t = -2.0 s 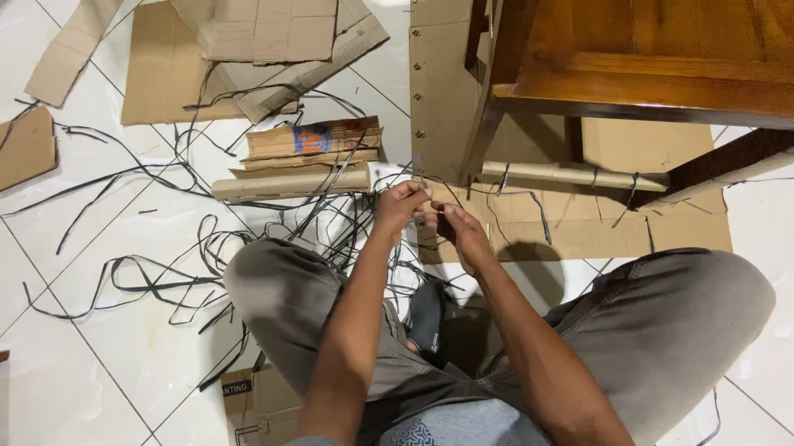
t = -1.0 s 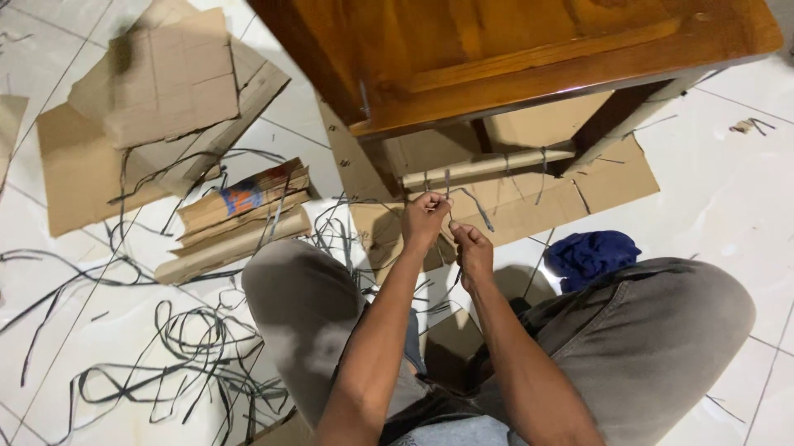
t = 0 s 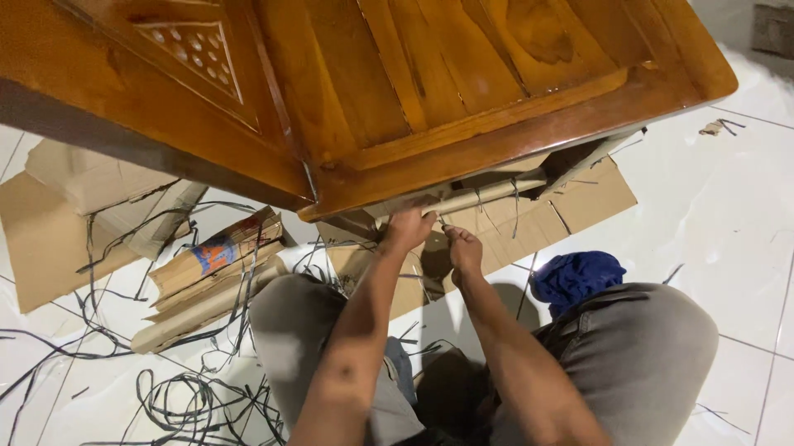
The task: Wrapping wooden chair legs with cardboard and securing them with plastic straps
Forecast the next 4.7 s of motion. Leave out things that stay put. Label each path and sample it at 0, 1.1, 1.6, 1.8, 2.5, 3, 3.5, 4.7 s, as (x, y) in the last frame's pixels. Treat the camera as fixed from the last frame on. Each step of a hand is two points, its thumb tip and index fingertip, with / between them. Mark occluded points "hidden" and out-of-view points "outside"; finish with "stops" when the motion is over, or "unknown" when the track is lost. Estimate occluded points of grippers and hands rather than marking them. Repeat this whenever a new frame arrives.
short black plastic strap: (440, 222) (436, 225) (440, 204) (439, 205) (441, 211) (442, 220) (443, 221) (447, 214)
left hand: (435, 215)/(428, 213) (420, 205)/(424, 207) (432, 204)/(421, 192) (435, 205)/(422, 194) (433, 209)/(427, 220) (438, 214)/(432, 213) (443, 210)/(434, 216) (454, 209)/(440, 214)
right hand: (448, 229)/(445, 229) (441, 229)/(437, 228) (447, 199)/(443, 204) (450, 181)/(447, 184) (455, 179)/(448, 187) (445, 226)/(451, 215) (447, 225)/(448, 226) (447, 221)/(446, 217)

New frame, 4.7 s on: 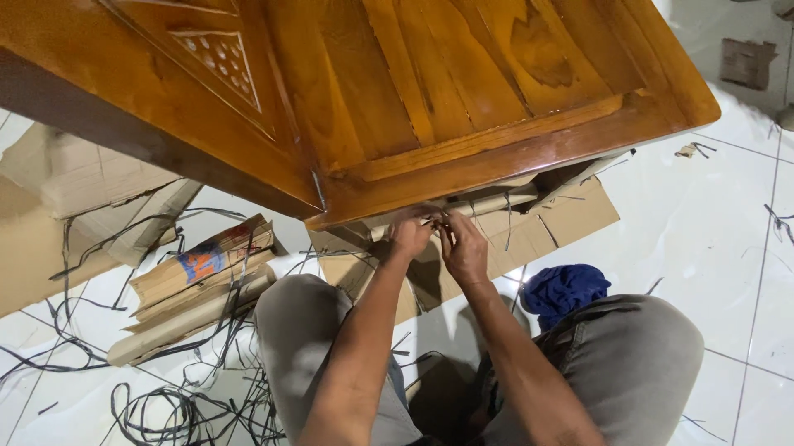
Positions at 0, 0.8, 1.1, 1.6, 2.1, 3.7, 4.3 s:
left hand: (446, 214)/(431, 219) (444, 210)/(430, 226) (437, 213)/(425, 233) (440, 218)/(426, 225) (432, 216)/(425, 210) (431, 219)/(424, 211) (411, 221)/(420, 207)

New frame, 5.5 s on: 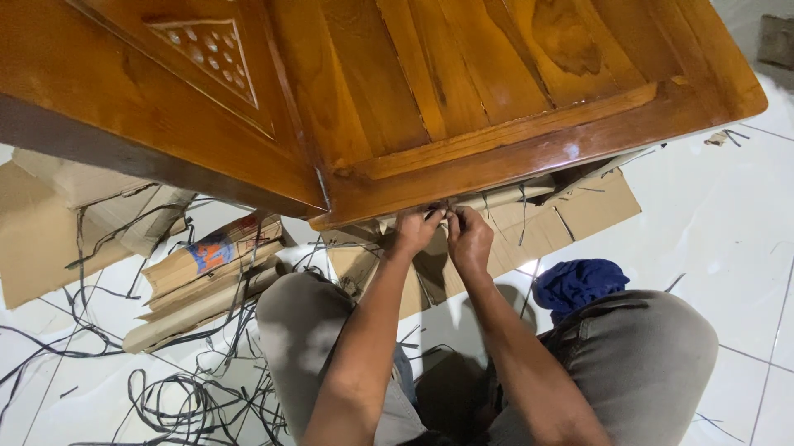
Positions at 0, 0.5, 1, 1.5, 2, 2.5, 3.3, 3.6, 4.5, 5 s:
short black plastic strap: (447, 212) (446, 213) (448, 214) (447, 216) (447, 215) (448, 215) (449, 220) (450, 221) (391, 237) (391, 237)
left hand: (443, 213)/(434, 209) (442, 213)/(435, 212) (441, 213)/(440, 206) (441, 220)/(433, 221) (447, 211)/(435, 226) (440, 204)/(431, 222) (440, 208)/(442, 202) (435, 212)/(444, 190) (428, 288)/(429, 283) (399, 310)/(399, 301)
right hand: (451, 216)/(451, 214) (450, 218)/(449, 218) (452, 218)/(449, 216) (452, 220)/(451, 215) (450, 220)/(450, 215) (452, 223)/(453, 224) (449, 235)/(446, 238) (448, 252)/(449, 254) (427, 294)/(431, 291) (404, 318)/(403, 301)

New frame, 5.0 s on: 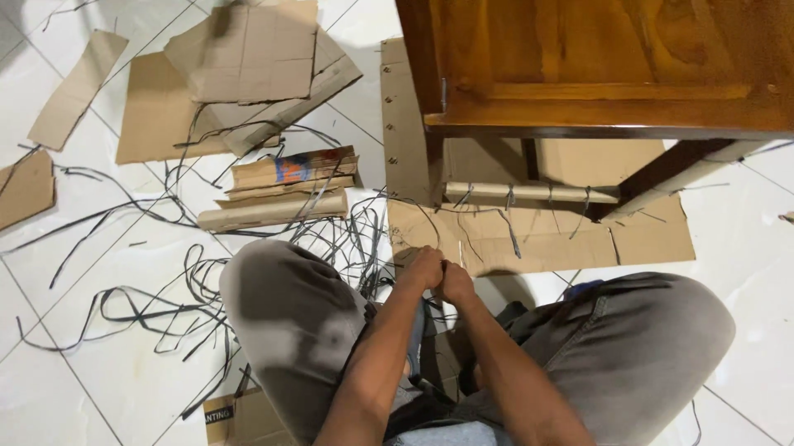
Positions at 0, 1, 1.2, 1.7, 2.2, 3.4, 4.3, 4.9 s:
thin black plastic strap: hidden (388, 284) (391, 269) (407, 231) (388, 243) (417, 221) (422, 218) (414, 218)
left hand: (440, 266)/(441, 261) (381, 293)/(375, 293) (381, 281)/(377, 282) (394, 238)/(398, 229) (339, 227)/(342, 221) (420, 227)/(424, 238) (421, 209)/(426, 223) (331, 216)/(354, 204)
right hand: (438, 279)/(439, 267) (397, 285)/(387, 280) (402, 269)/(397, 267) (415, 236)/(419, 228) (420, 242)/(424, 251) (427, 223)/(422, 216) (428, 218)/(428, 213) (472, 208)/(471, 206)

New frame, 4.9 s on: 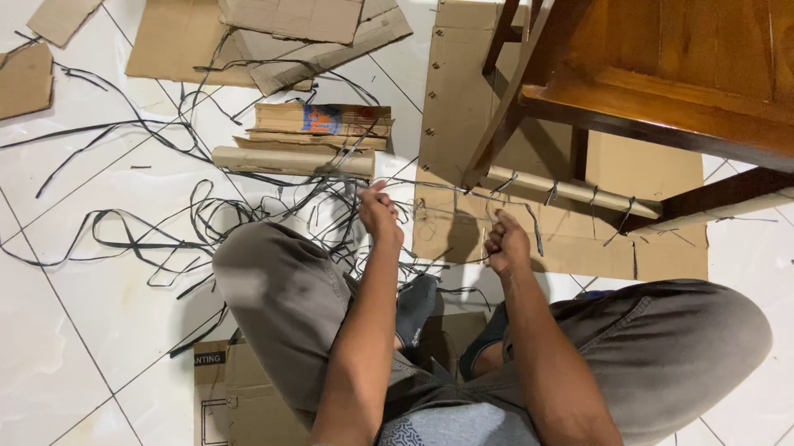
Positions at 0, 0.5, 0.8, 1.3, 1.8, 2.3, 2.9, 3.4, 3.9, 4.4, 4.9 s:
long black plastic strap: (516, 203) (516, 203) (516, 203) (516, 203) (516, 203) (516, 203) (516, 203) (516, 203) (516, 203) (501, 203) (465, 244)
left hand: (356, 190)/(382, 182) (339, 191)/(354, 178) (377, 185)/(395, 182) (381, 204)/(363, 204) (400, 202)/(374, 179) (430, 209)/(440, 179) (386, 258)/(401, 235) (369, 298)/(369, 279) (400, 242)/(402, 242) (421, 224)/(438, 196) (396, 250)/(396, 254)
right hand: (501, 214)/(500, 212) (542, 220)/(540, 216) (527, 214)/(528, 207) (504, 224)/(502, 221) (479, 247)/(477, 245) (460, 259)/(456, 264) (451, 264)/(449, 268) (446, 267)/(445, 268) (445, 268)/(446, 269) (457, 274)/(456, 275) (446, 270)/(445, 271)

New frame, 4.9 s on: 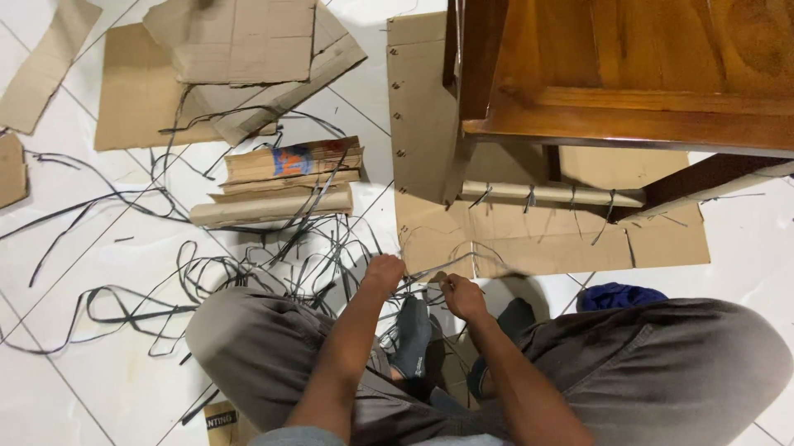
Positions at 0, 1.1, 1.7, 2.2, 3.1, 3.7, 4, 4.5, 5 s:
varnished wooden chair: (620, 81) (620, 81) (683, 49) (693, 35) (586, 50) stops
long black plastic strap: (457, 259) (563, 250) (585, 230) (664, 207) (479, 254) (441, 258) (413, 261) (408, 253) (402, 253)
rolled plain cardboard piece: (270, 207) (270, 207) (270, 207) (270, 207) (270, 207) (270, 207) (250, 187) (265, 190) (265, 190)
tangle of black plastic straps: (263, 270) (263, 270) (263, 270) (263, 270) (263, 270) (263, 270) (263, 270) (263, 270) (213, 255)
left hand: (393, 271)/(393, 274) (446, 157)/(422, 137) (508, 147)/(482, 114) (528, 133)/(519, 122) (479, 198)/(472, 182) (389, 202)/(381, 195) (325, 193)/(302, 183) (315, 203)/(313, 205) (243, 249)/(238, 259)
right hand: (444, 284)/(444, 284) (684, 170)/(645, 182) (710, 97)/(708, 124) (757, 63)/(739, 86) (496, 233)/(493, 234) (450, 242)/(447, 249) (426, 257)/(429, 258) (422, 260)/(425, 260) (418, 261)/(421, 261)

